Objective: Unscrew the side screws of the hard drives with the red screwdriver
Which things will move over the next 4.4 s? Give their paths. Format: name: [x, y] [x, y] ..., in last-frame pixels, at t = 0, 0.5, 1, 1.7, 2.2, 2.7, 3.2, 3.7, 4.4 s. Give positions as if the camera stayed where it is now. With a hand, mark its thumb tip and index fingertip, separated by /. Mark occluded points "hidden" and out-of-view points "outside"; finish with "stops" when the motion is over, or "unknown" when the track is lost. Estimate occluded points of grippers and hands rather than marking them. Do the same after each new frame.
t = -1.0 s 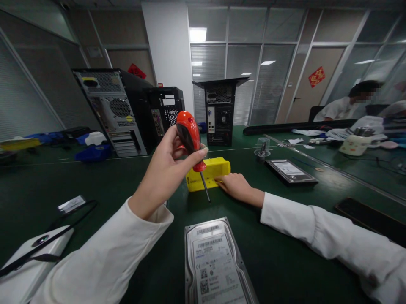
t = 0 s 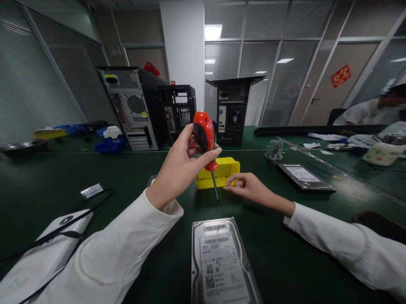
small metal screw: [225, 187] [245, 259] [245, 263] [246, 263] [245, 262] [246, 265] [245, 260] [244, 263] [243, 260]
right hand: [226, 190]/[226, 188] [245, 262]/[246, 257] [246, 266]/[243, 265] [251, 268]/[242, 265] [247, 265]/[242, 264] [255, 270]/[243, 264] [255, 266]/[241, 264] [260, 268]/[242, 266] [249, 262]/[242, 260]

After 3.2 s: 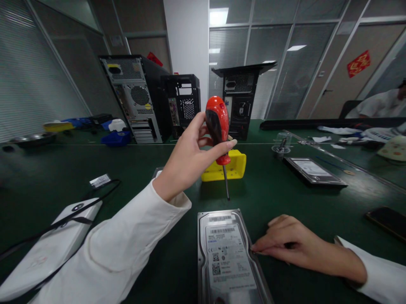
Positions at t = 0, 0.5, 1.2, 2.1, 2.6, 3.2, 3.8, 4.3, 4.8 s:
right hand: [262, 256]/[249, 253] [267, 258]/[250, 256] [256, 252]/[249, 250] [267, 258]/[250, 249] [261, 256]/[247, 251] [268, 262]/[253, 242] [275, 263]/[257, 254] [280, 268]/[254, 255] [285, 271]/[253, 254]

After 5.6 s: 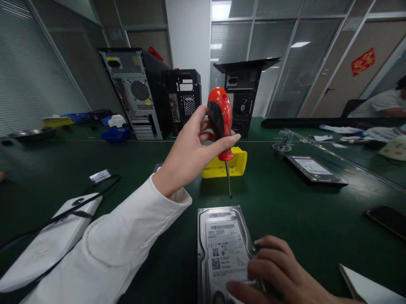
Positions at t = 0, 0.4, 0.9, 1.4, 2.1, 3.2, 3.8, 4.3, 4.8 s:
red and black screwdriver: [222, 130] [224, 132] [224, 134] [240, 149] [244, 155] [251, 161] [257, 159] [258, 160] [252, 161]
silver hard drive with white label: [226, 250] [223, 242] [220, 230] stops
left hand: [239, 140]/[232, 112] [240, 142]/[234, 114] [242, 142]/[234, 120] [258, 158]/[250, 135] [262, 163]/[253, 140] [275, 189]/[257, 151] [273, 188]/[252, 146] [272, 185]/[257, 151] [278, 192]/[261, 156]
right hand: [250, 301]/[230, 279] [234, 295]/[211, 275] [243, 270]/[227, 250] [253, 205]/[242, 201] [247, 216]/[240, 212] [245, 220]/[244, 220] stops

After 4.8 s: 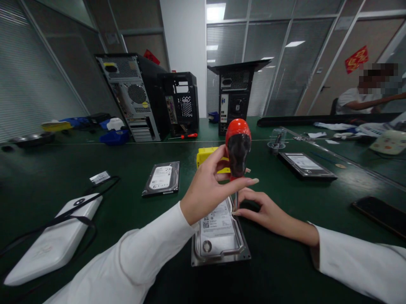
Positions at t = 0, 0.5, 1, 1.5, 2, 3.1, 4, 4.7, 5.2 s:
red and black screwdriver: [237, 156] [246, 155] [249, 156] [248, 155] [248, 155] [245, 157] [236, 156] [234, 157] [246, 156]
left hand: [259, 182]/[246, 152] [259, 182]/[243, 148] [260, 181]/[251, 155] [259, 180]/[249, 153] [259, 180]/[250, 155] [261, 183]/[254, 158] [252, 174]/[246, 152] [256, 174]/[243, 155] [253, 171]/[250, 155]

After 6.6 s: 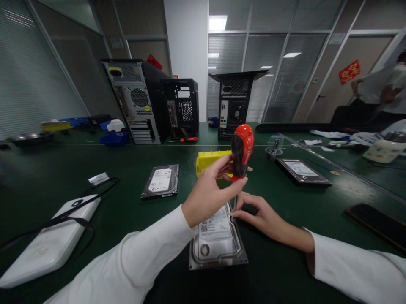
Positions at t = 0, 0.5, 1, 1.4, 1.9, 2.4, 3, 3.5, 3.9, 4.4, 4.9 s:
red and black screwdriver: [241, 160] [240, 160] [237, 160] [233, 163] [247, 164] [246, 166] [243, 163] [241, 162] [246, 162] [241, 163] [237, 161]
left hand: [249, 182]/[247, 159] [255, 189]/[246, 163] [244, 182]/[238, 151] [248, 180]/[245, 167] [254, 189]/[241, 151] [259, 196]/[247, 165] [253, 189]/[248, 164] [256, 187]/[251, 169] [254, 185]/[248, 163] [257, 189]/[249, 167] [248, 183]/[246, 163]
right hand: [232, 214]/[237, 216] [231, 214]/[237, 217] [230, 215]/[235, 218] [229, 216]/[236, 220] [228, 218]/[234, 220] [229, 219]/[233, 218] [228, 218]/[234, 220] [228, 219]/[235, 219] [227, 220]/[231, 218] [227, 221]/[234, 221] [232, 212]/[233, 218]

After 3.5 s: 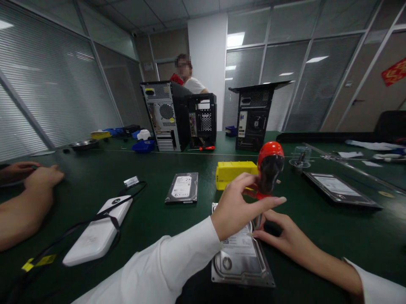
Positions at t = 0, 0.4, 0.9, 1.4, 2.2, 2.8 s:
left hand: [286, 202]/[278, 183] [283, 200]/[275, 176] [287, 205]/[277, 181] [276, 197]/[273, 176] [284, 203]/[274, 177] [284, 205]/[270, 171]
right hand: [252, 233]/[259, 234] [251, 234]/[255, 232] [251, 234]/[258, 235] [257, 226]/[258, 232] [258, 226]/[259, 232] [255, 228]/[258, 233]

